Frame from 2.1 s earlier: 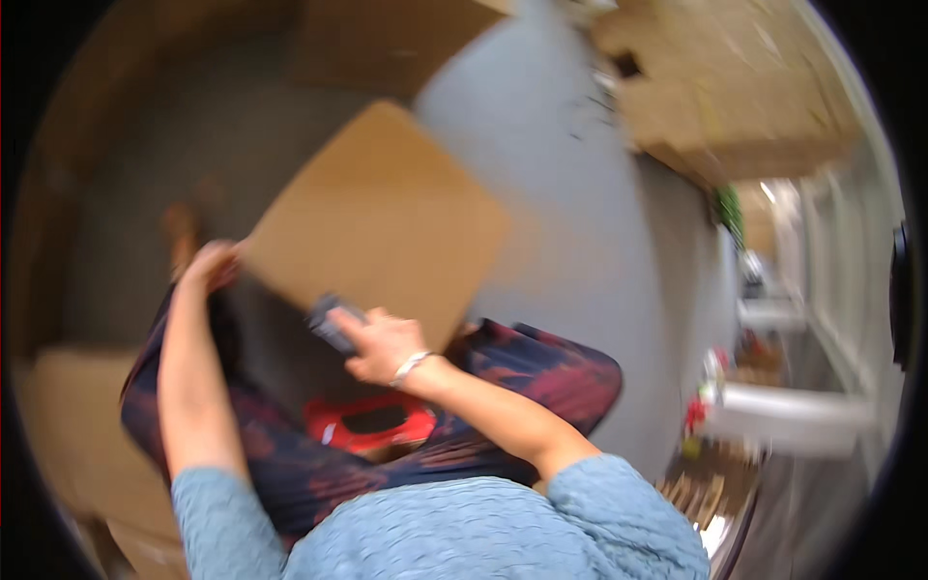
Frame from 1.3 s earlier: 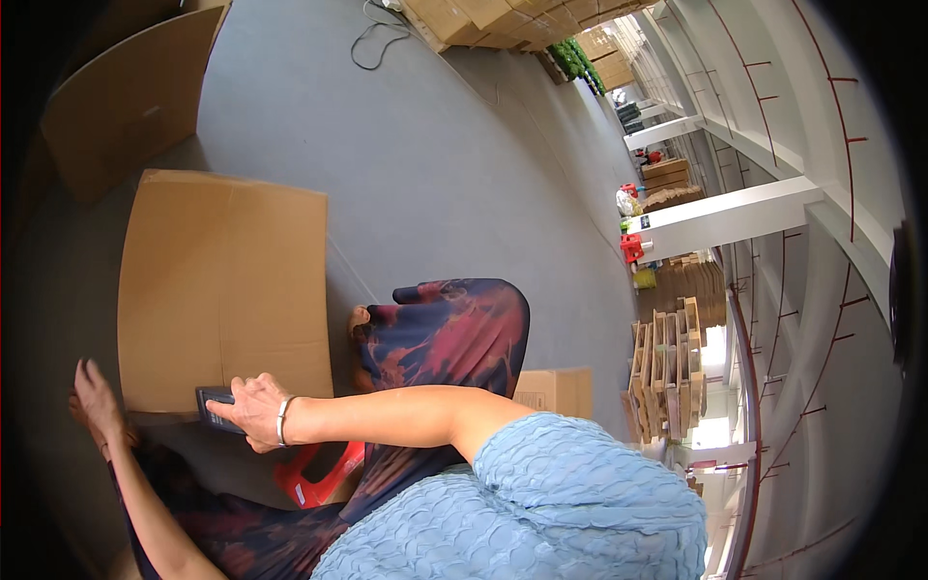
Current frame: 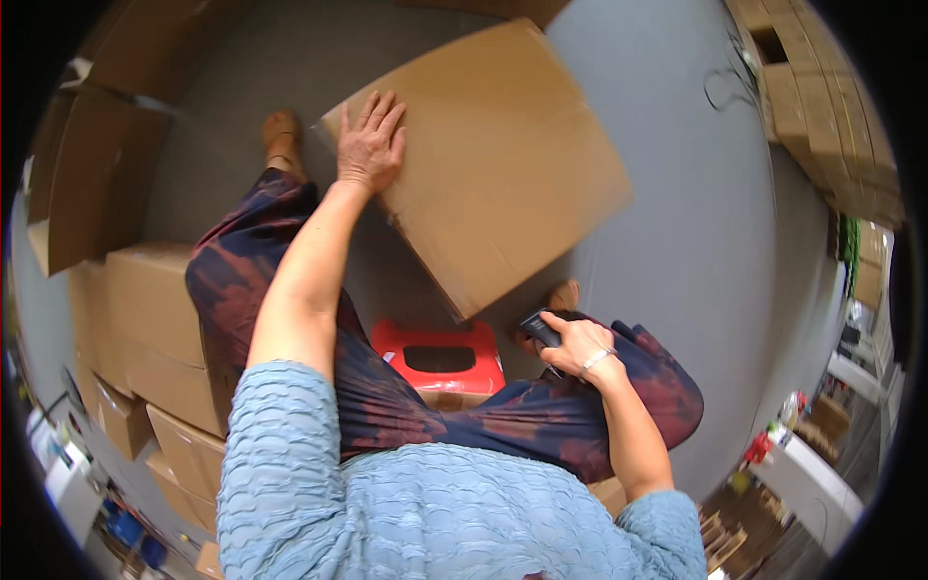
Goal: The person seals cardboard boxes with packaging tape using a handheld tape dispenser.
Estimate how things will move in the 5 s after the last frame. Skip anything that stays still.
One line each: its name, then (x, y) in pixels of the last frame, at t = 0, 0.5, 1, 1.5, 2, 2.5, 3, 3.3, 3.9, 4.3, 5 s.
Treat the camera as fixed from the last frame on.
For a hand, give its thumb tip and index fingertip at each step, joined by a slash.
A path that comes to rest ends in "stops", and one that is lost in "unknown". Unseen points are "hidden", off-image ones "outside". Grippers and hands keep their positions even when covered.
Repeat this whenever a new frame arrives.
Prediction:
handheld tape dispenser with tape roll: (542, 331) (554, 265) (557, 253) (570, 241) (551, 225) (549, 212) (554, 226) (601, 227) (694, 230) (688, 238) (691, 225)
sealed cardboard box: (478, 167) (486, 161) (472, 161) (494, 147) (485, 146) (482, 147) (476, 151) (480, 156) (482, 145) (478, 104) (452, 78)
left hand: (404, 136)/(403, 109) (352, 96)/(350, 91) (329, 136)/(291, 134) (474, 278)/(400, 248) (469, 291)/(426, 272) (465, 298)/(450, 301) (448, 292)/(436, 288) (466, 218)/(453, 179) (543, 255)/(585, 225) (522, 188)/(565, 168) (488, 129)/(512, 104)
right hand: (549, 352)/(545, 320) (565, 302)/(565, 249) (556, 301)/(563, 235) (570, 290)/(574, 219) (566, 274)/(560, 205) (562, 261)/(558, 189) (572, 272)/(569, 199) (608, 261)/(625, 187) (692, 251)/(725, 203) (682, 263)/(715, 216) (661, 262)/(699, 214)

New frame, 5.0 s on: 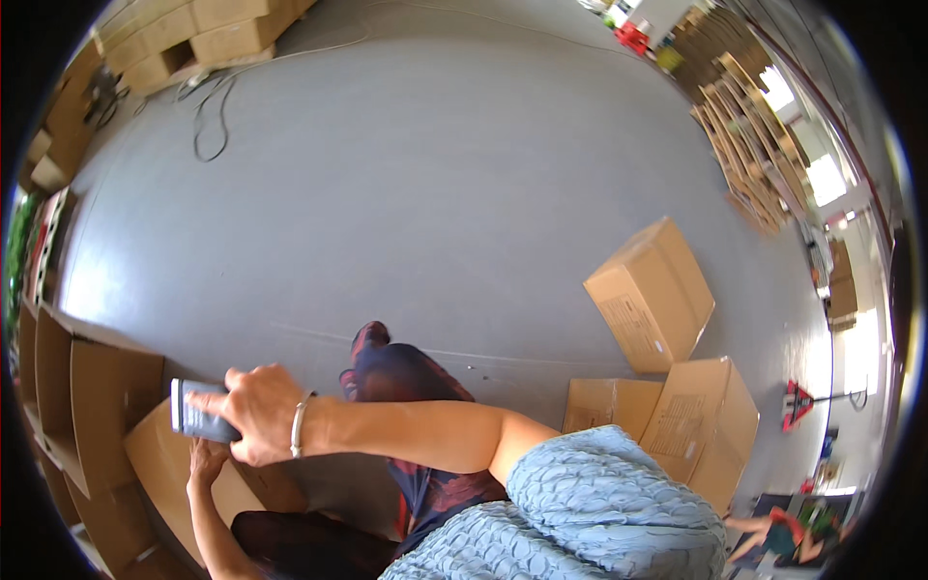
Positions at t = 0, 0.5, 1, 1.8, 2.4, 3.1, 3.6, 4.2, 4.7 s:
handheld tape dispenser with tape roll: (206, 412) (184, 434) (172, 434) (188, 432) (189, 430) (163, 421) (204, 278) (287, 292) (263, 392)
sealed cardboard box: (196, 478) (176, 489) (181, 456) hidden hidden hidden outside stops
cardboard box of green plants: (102, 406) (102, 406) (102, 406) (102, 406) (102, 406) (109, 426) (146, 427) (250, 510) (264, 454)
left hand: (229, 448)/(210, 418) (184, 414)/(171, 399) (197, 467)/(193, 463) unknown
right hand: (244, 442)/(198, 395) (224, 464)/(171, 414) (210, 460)/(165, 415) (226, 462)/(174, 416) (222, 457)/(178, 418) (199, 448)/(155, 397) (211, 270)/(221, 221) (282, 276)/(277, 271) (260, 399)/(244, 353)

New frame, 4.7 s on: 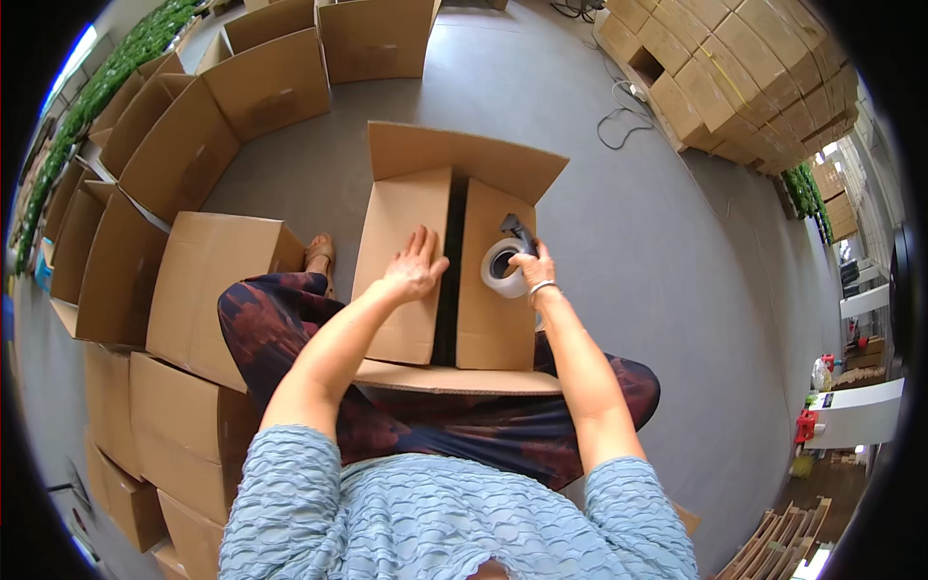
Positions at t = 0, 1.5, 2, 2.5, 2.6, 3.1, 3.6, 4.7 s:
handheld tape dispenser with tape roll: (510, 260) (522, 155) (493, 135) (473, 238) (469, 235) (463, 175) (435, 184) (421, 188)
cardboard box of green plants: (452, 268) (445, 261) (435, 256) (440, 277) (439, 276) (435, 267) (425, 271) (409, 283)
left hand: (442, 259)/(427, 232) (448, 303)/(447, 272) (452, 303)/(450, 270) (475, 413)/(479, 371) (450, 393)/(464, 358) (438, 314)/(437, 273) (445, 323)/(441, 278) unknown
right hand: (513, 259)/(531, 236) (540, 158)/(535, 136) (502, 125)/(500, 127) (478, 246)/(478, 227) (475, 242)/(475, 227) (471, 185)/(469, 177) (441, 192)/(447, 183) (419, 192)/(436, 180)

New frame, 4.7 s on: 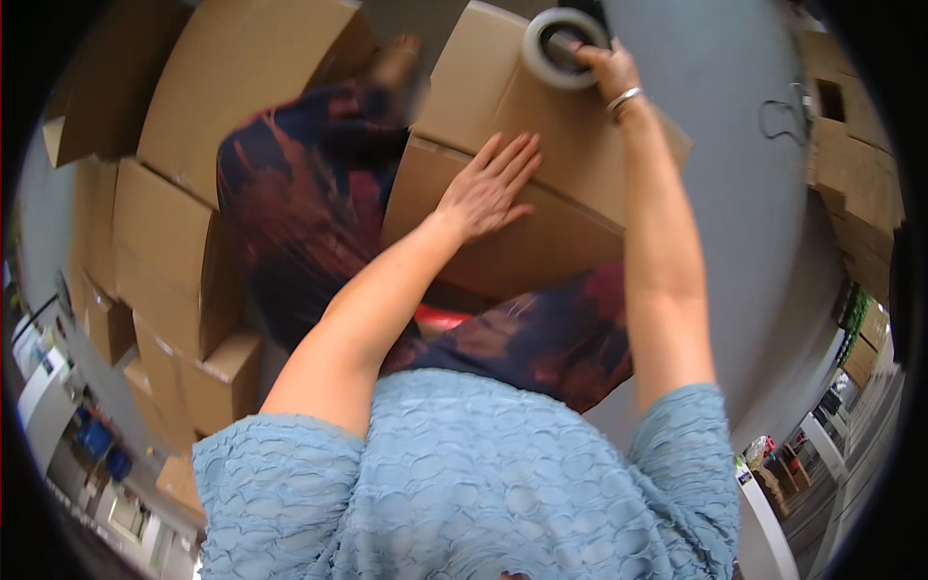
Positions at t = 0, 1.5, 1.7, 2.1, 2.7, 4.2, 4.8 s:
handheld tape dispenser with tape roll: (567, 41) (425, 26) (393, 56) (404, 51) (404, 52) (576, 97) (377, 151)
cardboard box of green plants: (522, 174) (499, 179) (498, 189) (497, 190) (505, 188) (497, 180) (501, 193)
right hand: (565, 46)/(587, 42) (433, 30)/(447, 23) (410, 56)/(426, 34) (414, 57)/(427, 40) (420, 55)/(433, 33) (587, 110)/(584, 92) (380, 155)/(379, 126)

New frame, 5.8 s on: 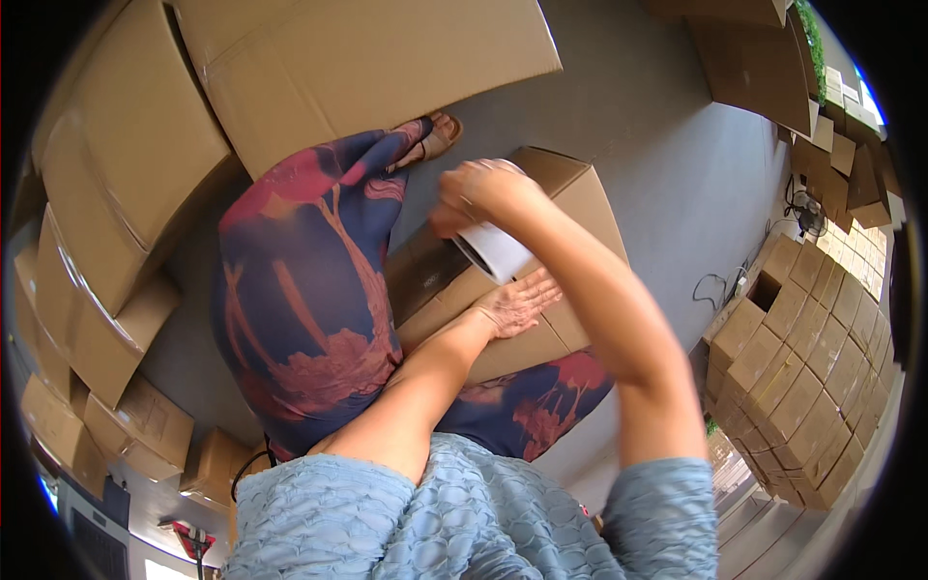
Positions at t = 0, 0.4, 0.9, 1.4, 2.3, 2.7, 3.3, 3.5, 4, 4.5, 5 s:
handheld tape dispenser with tape roll: (487, 246) (530, 298) (521, 296) (514, 288) (514, 285) (515, 295) (549, 339) (550, 340) (564, 371) (536, 346) (526, 337)
cardboard box of green plants: (515, 275) (503, 266) (508, 263) (513, 269) (524, 269) (533, 281) (524, 287) (526, 289) (522, 296) (529, 298) (533, 304)
left hand: (533, 324)/(554, 295) (533, 323)/(556, 290) (533, 323)/(556, 291) (496, 361)/(502, 355) (488, 185)/(468, 178) (504, 204)/(495, 167) (536, 289)/(559, 267) (536, 296)/(557, 275) (521, 288)/(545, 265) (524, 291)/(549, 268) (520, 348)/(521, 331)
right hand: (450, 230)/(466, 218) (550, 346)/(540, 283) (541, 338)/(531, 279) (529, 329)/(515, 273) (531, 330)/(516, 274) (531, 337)/(516, 284) (559, 371)/(549, 332) (555, 370)/(550, 330) (566, 392)/(567, 366) (537, 364)/(539, 340) (516, 334)/(511, 321)

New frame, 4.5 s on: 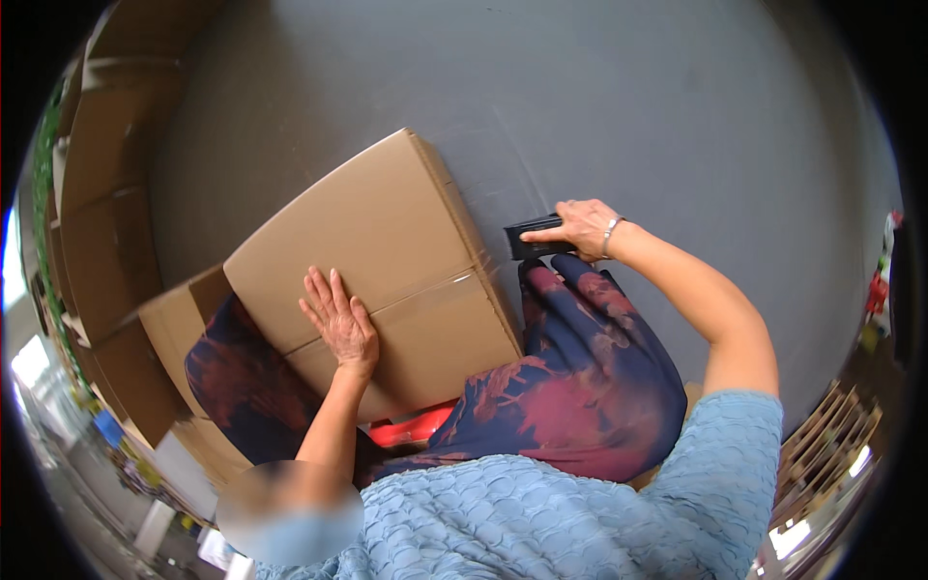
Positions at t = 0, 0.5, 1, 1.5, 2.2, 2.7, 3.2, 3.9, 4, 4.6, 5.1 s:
handheld tape dispenser with tape roll: (538, 238) (555, 223) (554, 213) (432, 135) (441, 211) (541, 309) (510, 202) (508, 187) (500, 187) (481, 179) (472, 209)
cardboard box of green plants: (384, 283) (396, 278) (387, 270) (353, 265) (354, 269) (355, 271) (354, 257) (357, 272) (361, 273) (362, 277) (365, 261)
left hand: (361, 297)/(339, 266) (489, 286)/(469, 274) (495, 270)/(477, 248) (329, 198)/(301, 170) (346, 193)/(319, 166) (427, 245)/(435, 218) (498, 285)/(496, 269) (364, 153)/(363, 149) (343, 127)/(341, 129) (356, 155)/(329, 128) (370, 296)/(334, 282)
right hand: (578, 241)/(524, 236) (531, 243)/(516, 238) (574, 246)/(553, 203) (464, 166)/(448, 117) (464, 237)/(449, 188) (534, 321)/(534, 293) (533, 249)/(525, 184) (533, 231)/(525, 167) (524, 228)/(517, 165) (512, 220)/(498, 156) (511, 255)/(483, 179)

